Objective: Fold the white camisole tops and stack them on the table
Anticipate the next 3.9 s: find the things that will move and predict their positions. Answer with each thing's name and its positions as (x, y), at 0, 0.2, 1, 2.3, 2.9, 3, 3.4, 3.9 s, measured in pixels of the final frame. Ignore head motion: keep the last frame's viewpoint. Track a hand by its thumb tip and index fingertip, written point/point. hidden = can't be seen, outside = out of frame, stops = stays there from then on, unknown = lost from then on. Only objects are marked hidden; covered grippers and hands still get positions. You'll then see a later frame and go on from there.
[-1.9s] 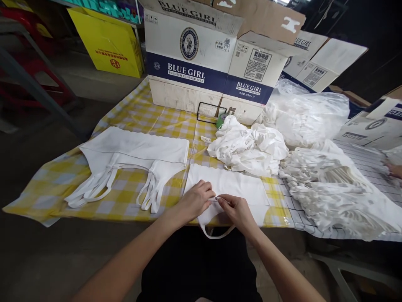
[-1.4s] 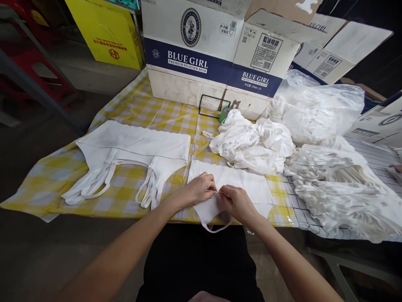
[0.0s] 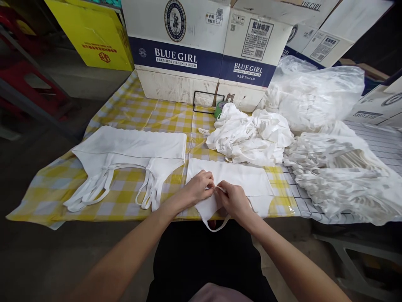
white camisole top: (230, 182) (232, 185) (238, 186) (310, 194) (242, 226) (242, 227) (234, 266) (26, 214)
left hand: (214, 189)/(213, 194) (211, 194)/(215, 194) (195, 163)/(189, 166) (167, 186)/(170, 183) (159, 236)/(158, 237) (158, 236)/(158, 238) unknown
right hand: (220, 190)/(219, 194) (228, 210)/(225, 204) (261, 166)/(264, 169) (306, 194)/(301, 193) (278, 242)/(270, 242) (278, 243)/(270, 243) (303, 236)/(299, 236) (171, 167)/(176, 172)

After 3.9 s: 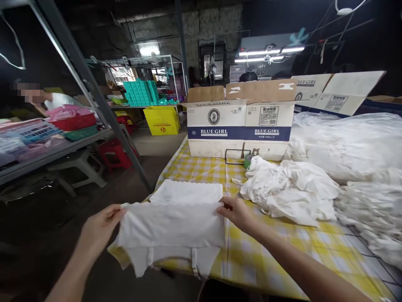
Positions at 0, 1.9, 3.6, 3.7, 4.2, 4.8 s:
white camisole top: (171, 231) (186, 196) (179, 195) stops
white camisole top: hidden hidden (279, 285) (265, 274) (238, 239) (245, 237)
left hand: (122, 210)/(121, 210) (173, 228)/(169, 222) unknown
right hand: (219, 212)/(223, 216) (292, 205)/(287, 200) (281, 238)/(273, 240) (278, 207)/(264, 205) (288, 215)/(287, 222) (261, 238)/(251, 233)

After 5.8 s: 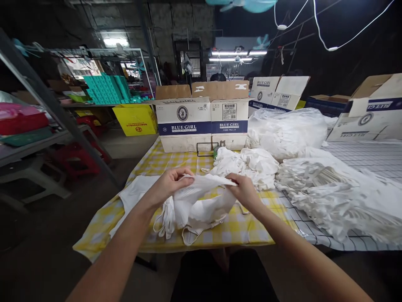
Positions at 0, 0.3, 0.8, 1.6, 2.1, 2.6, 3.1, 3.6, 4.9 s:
white camisole top: (201, 201) (214, 207) (219, 196) (228, 200) (207, 208) (210, 217) (219, 211) (222, 204) (214, 189)
left hand: (196, 181)/(195, 181) (189, 212)/(194, 204) (184, 182)/(187, 184) (206, 186)/(201, 184) (203, 181)/(204, 179) (201, 187)/(203, 188) (200, 198)/(199, 193) (224, 190)/(223, 188) (209, 166)/(209, 164)
right hand: (226, 184)/(223, 185) (244, 171)/(243, 168) (253, 178)/(253, 172) (252, 187)/(253, 185) (233, 232)/(228, 225) (231, 184)/(226, 187) (240, 175)/(227, 178) (243, 182)/(229, 183) (232, 191)/(229, 195)

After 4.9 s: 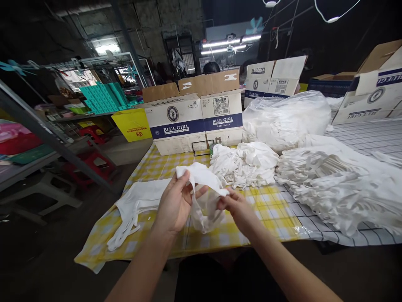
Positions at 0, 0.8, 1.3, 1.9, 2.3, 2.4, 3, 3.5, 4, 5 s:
white camisole top: (204, 193) (210, 210) (207, 202) (220, 224) (218, 217) (218, 218) (221, 222) (194, 227) (198, 214) (225, 216)
left hand: (190, 173)/(190, 170) (175, 189)/(173, 186) (212, 234)/(215, 226) (206, 203)/(210, 205) (208, 189)/(213, 186) (207, 188)/(212, 186) (213, 210)/(208, 189) (179, 197)/(181, 184) (166, 200)/(168, 202) (171, 228)/(173, 228)
right hand: (220, 195)/(219, 199) (285, 165)/(283, 160) (224, 227)/(219, 227) (233, 185)/(234, 187) (232, 214)/(228, 221) (232, 213)/(228, 218) (213, 195)/(214, 202) (210, 246)/(209, 249) (236, 223)/(243, 225) (259, 178)/(266, 187)

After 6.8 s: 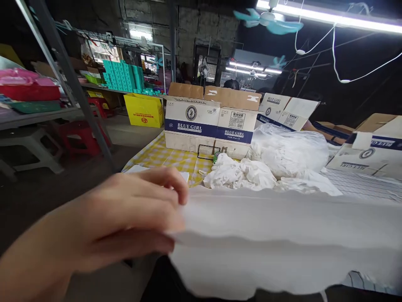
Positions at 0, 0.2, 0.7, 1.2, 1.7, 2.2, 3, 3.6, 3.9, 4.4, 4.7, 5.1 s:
white camisole top: hidden hidden (225, 257) (229, 241) (223, 220) (222, 218) (217, 215) (218, 217) (218, 217) (218, 217) (218, 216) (228, 212)

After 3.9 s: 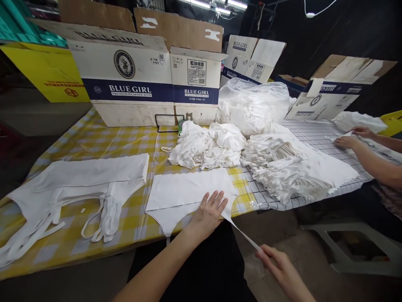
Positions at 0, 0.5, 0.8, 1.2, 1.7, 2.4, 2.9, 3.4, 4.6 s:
white camisole top: (188, 197) (188, 197) (188, 196) (196, 192) (191, 194) (192, 191) (198, 187) (194, 187) (188, 193)
left hand: (222, 217)/(228, 200) (220, 217)/(229, 200) (223, 222)/(230, 201) (271, 249)/(269, 241) (226, 206)/(228, 210) (226, 205)/(230, 204) (241, 214)/(240, 227) (216, 197)/(217, 191) (213, 191)/(213, 194)
right hand: (260, 254)/(263, 266) (342, 272)/(330, 259) unknown

